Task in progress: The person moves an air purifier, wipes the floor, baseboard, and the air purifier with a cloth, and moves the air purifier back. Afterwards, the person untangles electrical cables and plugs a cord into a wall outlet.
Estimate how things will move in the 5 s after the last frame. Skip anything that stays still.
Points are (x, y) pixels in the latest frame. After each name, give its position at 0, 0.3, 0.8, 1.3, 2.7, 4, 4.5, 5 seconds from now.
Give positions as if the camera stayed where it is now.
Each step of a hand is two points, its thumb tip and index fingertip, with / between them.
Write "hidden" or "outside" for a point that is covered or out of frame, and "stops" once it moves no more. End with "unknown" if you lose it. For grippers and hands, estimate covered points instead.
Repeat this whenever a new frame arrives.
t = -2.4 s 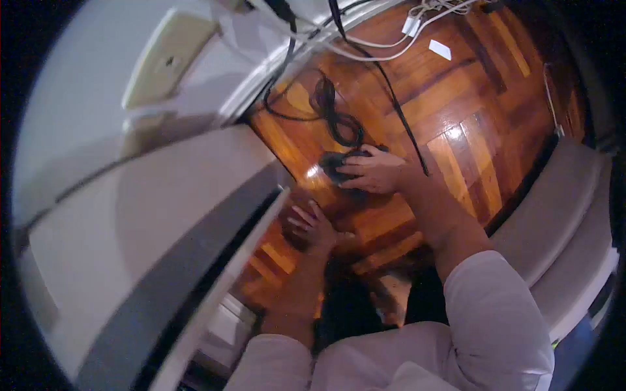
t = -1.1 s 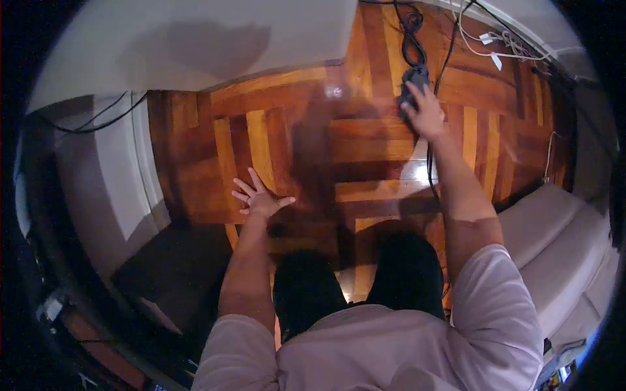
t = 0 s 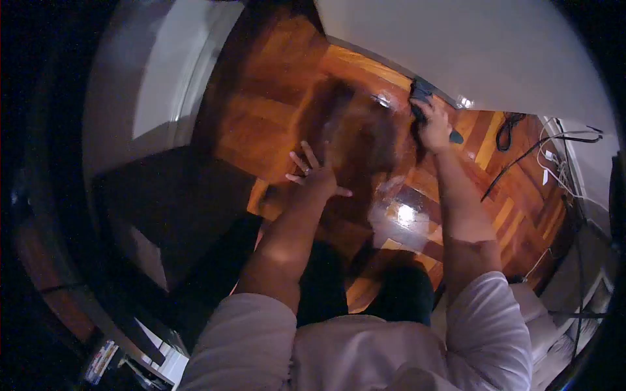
dark gray cloth: (425, 103) (391, 224) (422, 230) (476, 148) (272, 140) (480, 142) (477, 213) (477, 213)
left hand: (350, 193)/(324, 141) (346, 191)/(322, 140) (352, 199)/(327, 143) (351, 195)/(325, 142) (271, 155)/(262, 132) (475, 155)/(483, 146) (491, 127)/(488, 117) (490, 132)/(491, 120)
right hand: (417, 116)/(411, 104) (382, 238)/(377, 230) (414, 237)/(412, 231) (470, 155)/(480, 139) (419, 150)/(421, 135) (488, 214)/(498, 206) (488, 216)/(498, 209) (559, 171)/(561, 165)

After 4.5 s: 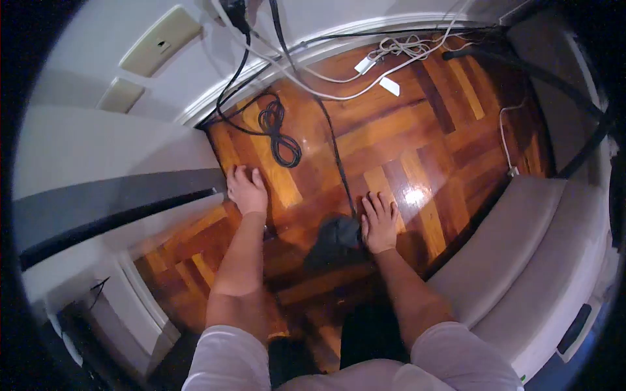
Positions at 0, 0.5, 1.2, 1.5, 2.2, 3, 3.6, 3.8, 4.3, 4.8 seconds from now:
small white paper scrap: (390, 86) (390, 86) (390, 86) (390, 86) (390, 86) (389, 86) (295, 191) (286, 218) hidden hidden
left hand: (258, 172)/(249, 169) (269, 169)/(259, 160) unknown
right hand: (364, 217)/(365, 199) (385, 59)/(378, 50) (402, 59)/(397, 57) (397, 47)/(392, 42) (363, 53)/(375, 47) (396, 93)/(395, 82) (297, 188)/(295, 181) (287, 218)/(286, 213) (271, 277)/(257, 264) (338, 255)/(325, 242)

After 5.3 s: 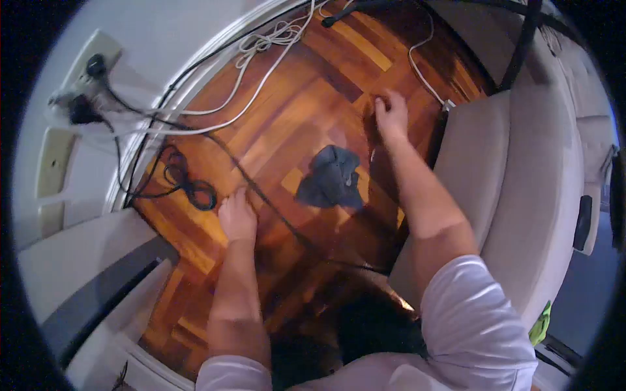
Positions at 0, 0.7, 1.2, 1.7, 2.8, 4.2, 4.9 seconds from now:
bundled beige cable with adapter box: (270, 41) (270, 41) (267, 43) (273, 32) (234, 85) (139, 353) (175, 327)
white power cord: (235, 119) (235, 119) (235, 119) (214, 113) (228, 119) outside (258, 263)
left hand: (241, 200)/(240, 186) (243, 206)/(243, 191) (245, 202)/(241, 188) (242, 205)/(240, 191) (243, 195)/(229, 181) (196, 343)/(186, 304) (192, 338)/(193, 337)
right hand: (375, 100)/(383, 89) (391, 49)/(393, 40) (230, 97)/(227, 91) (237, 45)/(244, 35) (186, 197)/(181, 191) outside (298, 263)/(282, 240)

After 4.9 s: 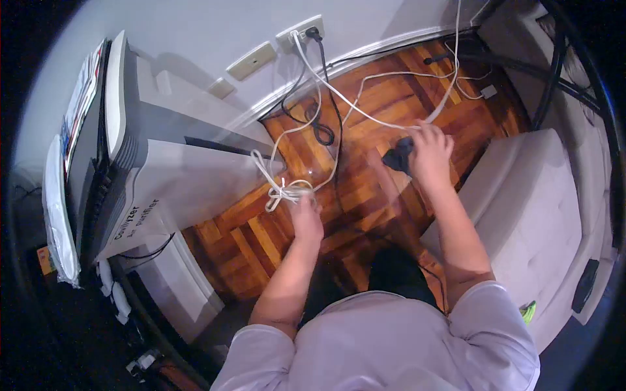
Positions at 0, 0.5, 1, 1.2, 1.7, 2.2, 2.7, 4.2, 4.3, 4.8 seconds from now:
bundled beige cable with adapter box: (285, 193) (256, 194) (342, 181) (295, 197) (293, 198) (301, 197) (300, 200) (322, 207) (314, 207) (296, 198)
white power cord: (403, 127) (370, 83) stops
left hand: (307, 192)/(306, 194) (314, 218)/(307, 182) (347, 204)/(335, 183) (330, 201)/(319, 188) (295, 316)/(299, 321) (301, 276)/(303, 285) (288, 231)/(299, 229) unknown
right hand: (404, 148)/(400, 139) (328, 200)/(328, 194) (297, 243)/(288, 256) (290, 253)/(283, 269) (416, 103)/(400, 110) (440, 75)/(443, 65) (327, 214)/(313, 200) (464, 250)/(451, 232) (440, 233)/(425, 215) (397, 195)/(385, 160)

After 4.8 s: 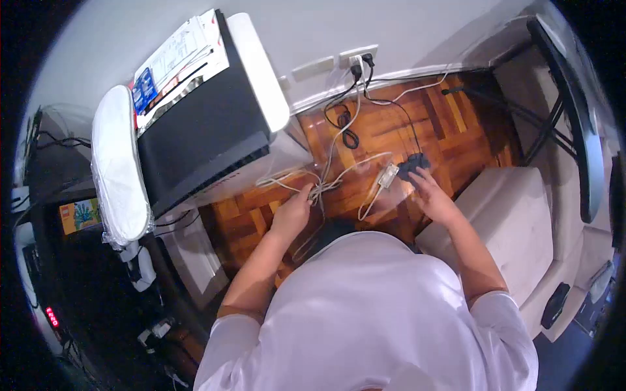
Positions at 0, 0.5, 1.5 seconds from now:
left hand: (308, 201)/(309, 197) (295, 187)/(304, 189) (363, 76)/(348, 65)
right hand: (417, 198)/(413, 174) (443, 214)/(440, 205) (360, 101)/(363, 86)

